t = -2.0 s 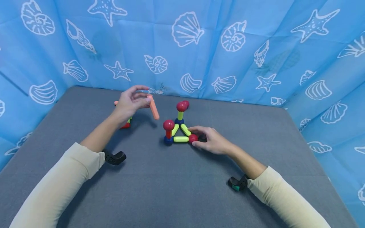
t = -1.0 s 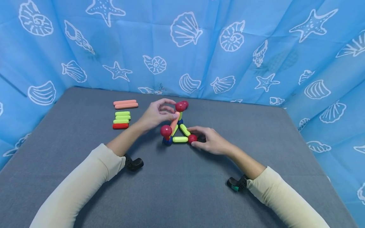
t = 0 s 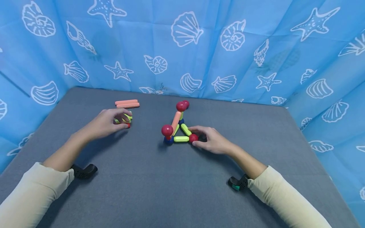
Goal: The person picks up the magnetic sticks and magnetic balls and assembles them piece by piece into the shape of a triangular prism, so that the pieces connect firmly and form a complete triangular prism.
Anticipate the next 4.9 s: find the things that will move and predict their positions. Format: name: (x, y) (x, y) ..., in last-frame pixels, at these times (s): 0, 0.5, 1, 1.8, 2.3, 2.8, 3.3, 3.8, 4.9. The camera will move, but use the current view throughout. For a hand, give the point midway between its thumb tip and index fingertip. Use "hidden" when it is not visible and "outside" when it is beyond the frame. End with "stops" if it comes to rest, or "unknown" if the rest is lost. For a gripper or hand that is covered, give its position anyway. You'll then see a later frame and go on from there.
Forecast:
long pink magnetic stick: (176, 122) (176, 122) (176, 122) (176, 122) (176, 122) (176, 124) (177, 123) (180, 121) (183, 122)
short red magnetic stick: (127, 126) (126, 127) (161, 113) (175, 115) (175, 115) (175, 115) (178, 114) (181, 113) (184, 114)
left hand: (134, 122) (131, 127) (162, 109) (176, 110) (176, 125) (173, 127) (172, 126) (169, 119) (146, 103)
right hand: (193, 136) (194, 137) (193, 137) (194, 137) (194, 137) (194, 137) (193, 142) (193, 145) (196, 129)

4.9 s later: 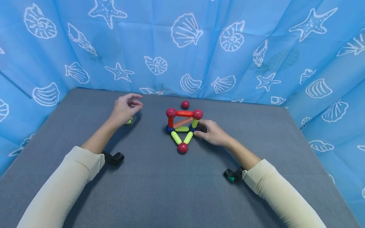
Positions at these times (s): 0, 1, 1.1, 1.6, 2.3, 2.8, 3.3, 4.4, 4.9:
short lime magnetic stick: hidden (126, 113) (126, 113) (137, 111) (172, 126) (185, 139) (184, 140) stops
left hand: (146, 103) (128, 110) (128, 110) (139, 105) (176, 120) (190, 137) (188, 140) (178, 107) (189, 104)

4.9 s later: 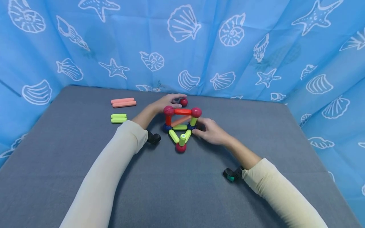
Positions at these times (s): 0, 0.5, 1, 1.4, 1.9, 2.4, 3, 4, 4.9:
red magnetic ball: (184, 102) (179, 104) (168, 90) (180, 110) (183, 131) stops
long pink magnetic stick: (124, 104) (124, 104) (124, 104) (124, 104) (124, 104) (124, 104) hidden (125, 100) (167, 133)
left hand: (187, 102) (184, 105) (173, 87) (186, 106) (189, 130) (187, 132) (141, 108) (122, 93) (164, 121)

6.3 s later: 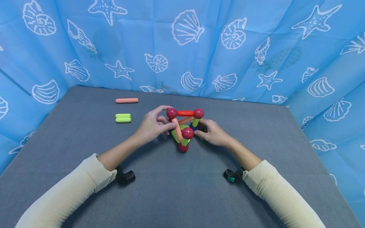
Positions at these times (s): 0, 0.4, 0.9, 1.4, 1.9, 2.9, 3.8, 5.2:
short red magnetic stick: (185, 113) (185, 113) (185, 113) (185, 113) (185, 113) (185, 113) (187, 113) (195, 115)
short lime magnetic stick: (185, 142) (185, 142) (185, 142) (185, 142) (185, 142) (185, 142) (180, 141) (172, 124)
red magnetic ball: (188, 133) (188, 133) (188, 133) (188, 133) (188, 133) (188, 133) (183, 132) (173, 116)
long pink magnetic stick: (177, 130) (177, 129) (177, 129) (177, 129) (177, 129) (177, 129) (175, 128) (182, 118)
short lime magnetic stick: (123, 120) (123, 120) (123, 120) (123, 120) (146, 120) (178, 122) (178, 120) (184, 110)
left hand: (178, 117) (176, 116) (137, 115) (125, 119) (149, 115) (182, 118) (177, 131) (175, 122)

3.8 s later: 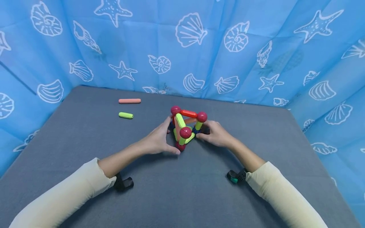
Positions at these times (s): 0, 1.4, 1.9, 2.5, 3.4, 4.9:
short red magnetic stick: (189, 114) (197, 116) stops
short lime magnetic stick: (182, 141) (174, 125) stops
red magnetic ball: (185, 132) (175, 116) stops
long pink magnetic stick: (177, 129) (184, 119) stops
short lime magnetic stick: (180, 120) (186, 111) stops
long pink magnetic stick: (129, 101) (129, 101) (129, 101) (130, 100) (146, 115) (181, 131)
left hand: (179, 132) (177, 123) (162, 115) (130, 98) (144, 106) (178, 118)
right hand: (199, 132) (202, 131) (195, 121) stops

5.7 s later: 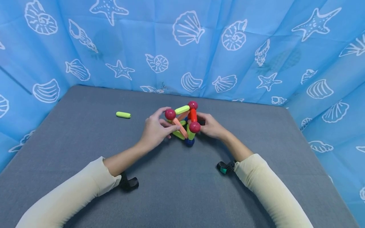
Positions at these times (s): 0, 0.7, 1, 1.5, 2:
short lime magnetic stick: (123, 115) (123, 114) (127, 115) (167, 118) (182, 121)
left hand: (178, 118) (129, 112) (130, 110) (170, 113) (186, 119)

